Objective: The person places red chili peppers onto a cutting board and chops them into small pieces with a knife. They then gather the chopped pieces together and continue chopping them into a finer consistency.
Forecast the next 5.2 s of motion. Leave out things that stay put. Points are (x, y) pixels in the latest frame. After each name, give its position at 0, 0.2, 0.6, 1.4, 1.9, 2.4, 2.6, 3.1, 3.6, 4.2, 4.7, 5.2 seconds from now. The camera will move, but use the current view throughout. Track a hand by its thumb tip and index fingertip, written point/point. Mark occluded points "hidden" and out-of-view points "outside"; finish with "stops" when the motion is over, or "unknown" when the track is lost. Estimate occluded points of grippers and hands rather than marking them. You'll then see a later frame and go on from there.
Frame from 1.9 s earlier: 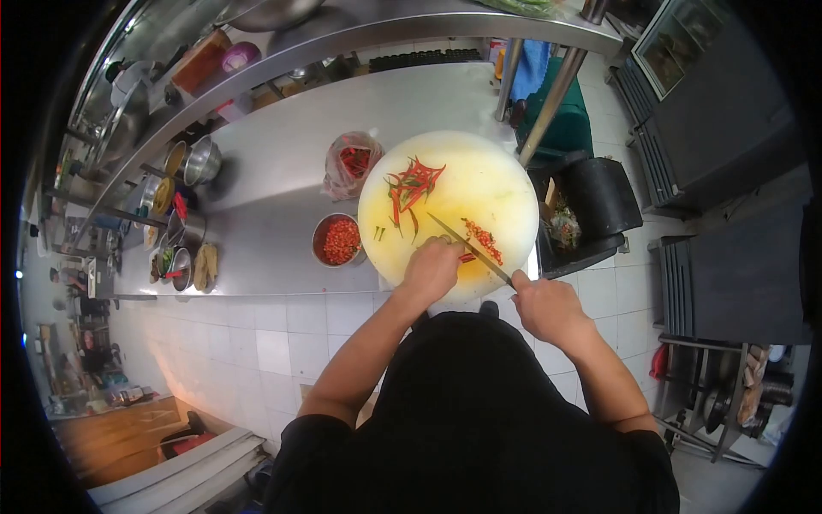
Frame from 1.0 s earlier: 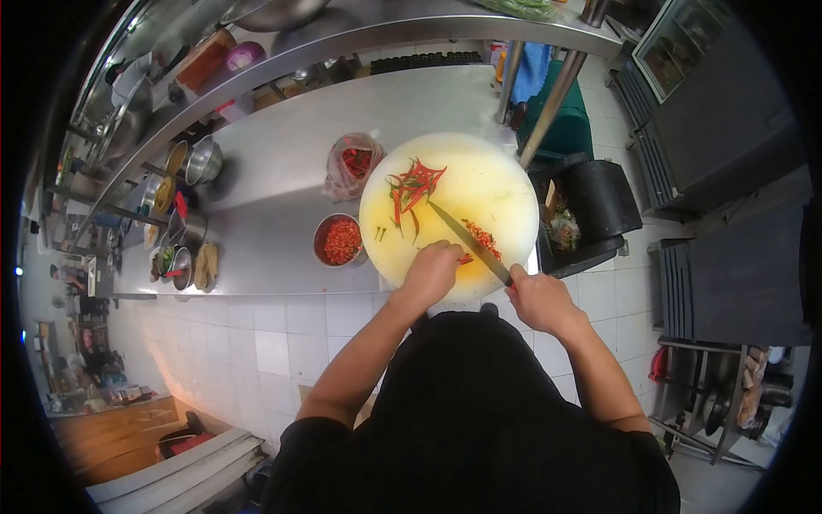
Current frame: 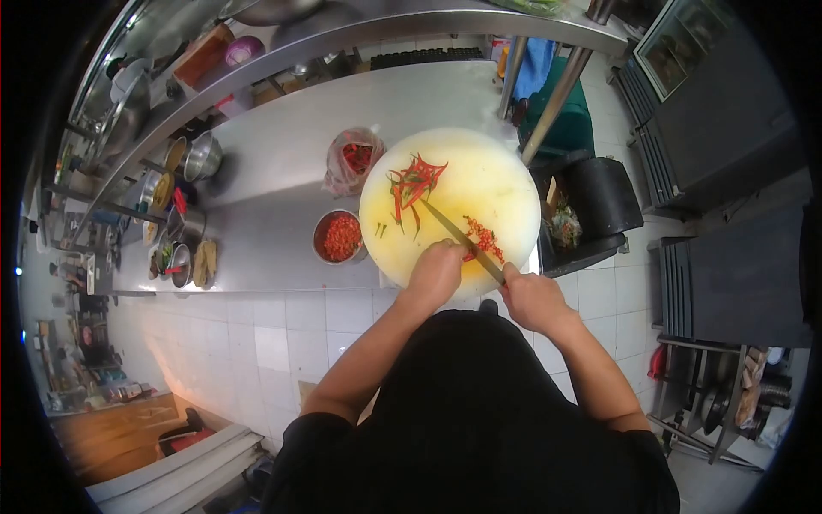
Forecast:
red-handled chef's knife: (473, 248) (476, 252) (472, 254) (472, 255) (474, 255) (489, 250) (490, 251) (492, 250) (485, 248) (483, 252) (478, 255) (470, 251)
pair of red chili peppers: (399, 208) (399, 208) (399, 208) (399, 208) (399, 208) (401, 209) (416, 231) (444, 247) (459, 258) stops
left hand: (461, 261)/(461, 257) (458, 260)/(458, 257) (460, 259)/(458, 258) (456, 258)/(457, 259) (445, 255)/(445, 256) (418, 217)/(404, 216) (435, 242)/(425, 242) (450, 253)/(435, 241) (456, 273)/(454, 255) (456, 266)/(460, 261) stops
right hand: (505, 290)/(513, 280) (513, 296)/(521, 285) (510, 297)/(514, 287) (516, 300)/(517, 290) (505, 291)/(515, 284) (516, 289)/(526, 286) (518, 288)/(527, 284) (520, 288)/(529, 282) (518, 293)/(527, 281) (523, 294)/(530, 283) (514, 293)/(520, 283) (503, 290)/(510, 281)

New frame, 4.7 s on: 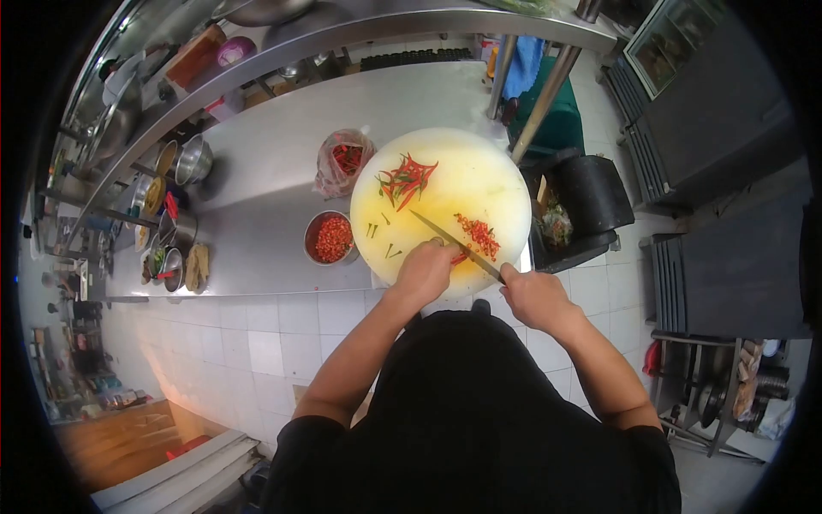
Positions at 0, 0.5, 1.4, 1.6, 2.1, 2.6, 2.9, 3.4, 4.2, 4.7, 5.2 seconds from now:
red-handled chef's knife: (469, 253) (461, 250) (462, 255) (458, 253) (457, 254) (457, 260) (452, 258) (458, 258) (453, 259) stops
left hand: (448, 264)/(454, 254) (449, 266)/(453, 256) (449, 266)/(452, 258) (451, 265)/(451, 258) (444, 268)/(445, 262) stops
right hand: (507, 290)/(512, 280) (495, 288)/(502, 278) (501, 294)/(508, 284) (495, 291)/(502, 283) (492, 293)/(498, 285) (497, 298)/(503, 289) stops

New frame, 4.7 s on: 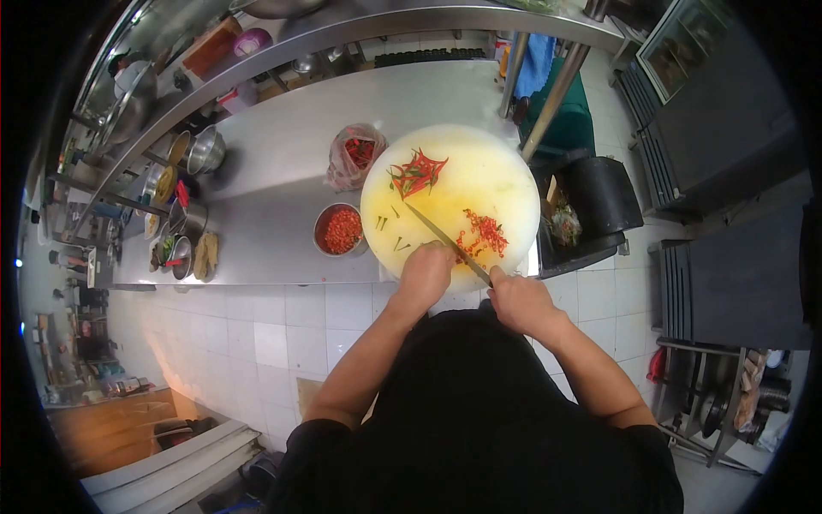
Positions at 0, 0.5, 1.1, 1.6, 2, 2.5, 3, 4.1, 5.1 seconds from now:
red-handled chef's knife: (459, 251) (458, 255) (455, 256) (479, 249) (486, 249) (496, 256) (494, 255) (470, 246) (463, 246)
few red chili peppers: hidden hidden hidden (408, 182) (442, 226) (446, 235) (451, 242) (466, 245) (460, 249)
left hand: (452, 260)/(451, 261) (451, 260)/(451, 261) (447, 263)/(448, 264) (401, 193)/(400, 190) (444, 226)/(429, 231) (436, 186)/(434, 185) (440, 248)/(440, 240) (449, 254)/(455, 248) (441, 254)/(450, 249)
right hand: (494, 294)/(502, 284) (500, 295)/(506, 284) (494, 295)/(502, 285) (510, 289)/(520, 284) (513, 294)/(525, 293) (508, 296)/(518, 294) (512, 296)/(524, 288) (507, 286)/(518, 273) (494, 284)/(504, 272)

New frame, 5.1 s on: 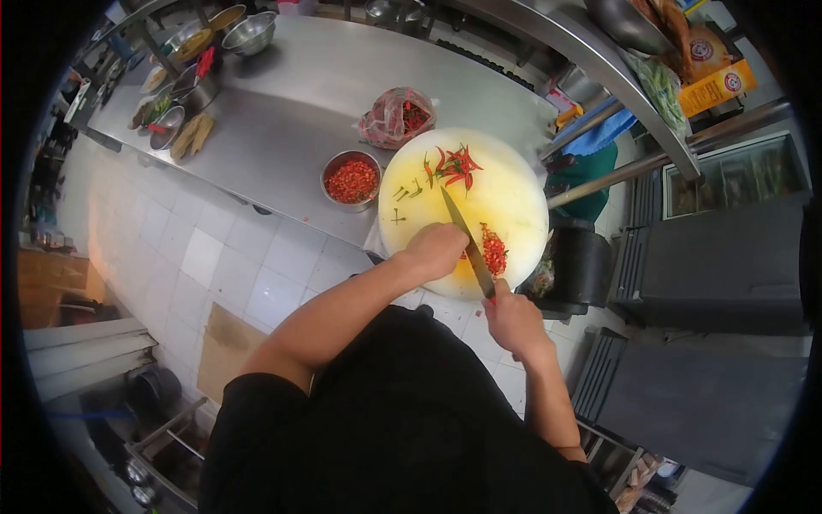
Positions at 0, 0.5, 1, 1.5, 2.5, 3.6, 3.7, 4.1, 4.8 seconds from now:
red-handled chef's knife: (474, 256) (476, 258) (473, 256) (470, 260) (470, 261) (469, 267) (464, 262) (466, 267) (493, 273)
left hand: (447, 252)/(456, 251) (452, 256)/(457, 257) (454, 255)/(454, 258) (455, 256)/(455, 256) (449, 258)/(450, 257) (448, 259)/(447, 256) (448, 259)/(447, 257) (445, 258)/(444, 257) (442, 190)/(439, 183)
right hand: (487, 303)/(499, 296) (490, 308)/(502, 301) (487, 307)/(498, 300) (482, 308)/(493, 302) (484, 313)/(494, 306) (484, 316)/(494, 310) (479, 313)/(489, 307) (483, 318)/(492, 312) (502, 320)/(509, 322)

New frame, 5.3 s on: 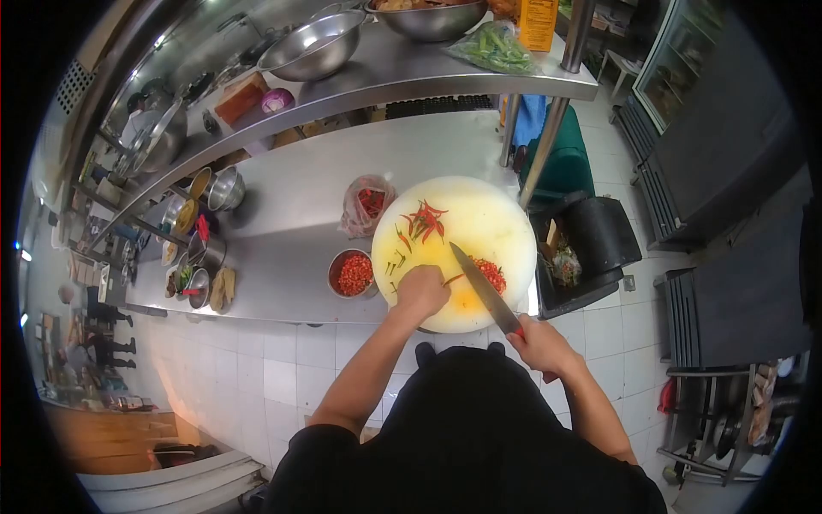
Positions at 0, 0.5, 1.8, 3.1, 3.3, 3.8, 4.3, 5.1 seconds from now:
red-handled chef's knife: (493, 301) (498, 304) (479, 297) (466, 294) (467, 296) (465, 293) (466, 296) (461, 299)
small bunch of red chili peppers: (451, 280) (453, 282) (470, 298) (464, 300) stops
left hand: (439, 282)/(433, 281) (440, 265)/(444, 253) (461, 297)/(466, 296) (457, 300)/(458, 299) (456, 301)/(457, 300) (456, 300)/(458, 298) (455, 302)/(456, 300) (454, 303)/(453, 302)
right hand: (511, 337)/(523, 334) (514, 342)/(526, 339) (511, 334)/(519, 325) (498, 331)/(505, 322) stops

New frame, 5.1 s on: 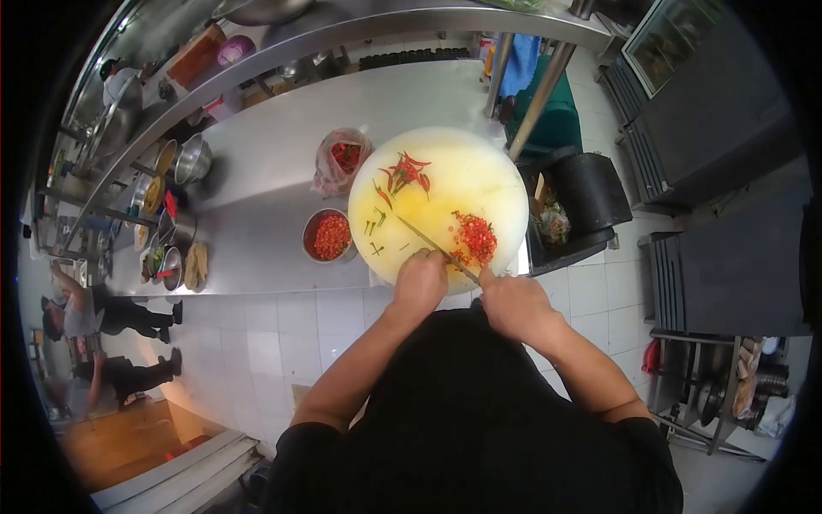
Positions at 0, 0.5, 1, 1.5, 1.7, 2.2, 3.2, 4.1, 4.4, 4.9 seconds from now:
red-handled chef's knife: (450, 260) (455, 254) (454, 253) (470, 252) (457, 241) (548, 249) (510, 251) (351, 248) (376, 267) (403, 289)
pile of chopped red chili: (474, 239) (474, 239) (474, 239) (474, 239) (474, 225) (480, 237) (496, 237) (331, 231) hidden hidden
left hand: (441, 264)/(440, 263) (445, 263)/(442, 259) (446, 264)/(442, 262) (424, 222)/(414, 201) (525, 292)/(518, 242) (502, 262)/(473, 203) (514, 243)/(486, 208) (337, 219)/(335, 216) (334, 221)/(328, 215) (333, 229)/(314, 212)
right hand: (493, 298)/(494, 287) (496, 294)/(501, 283) (492, 289)/(498, 279) (501, 288)/(512, 277) (520, 280)/(528, 267) (581, 296)/(591, 278) (514, 285)/(514, 288) (365, 279)/(374, 276) (396, 296)/(404, 298) (423, 312)/(424, 321)

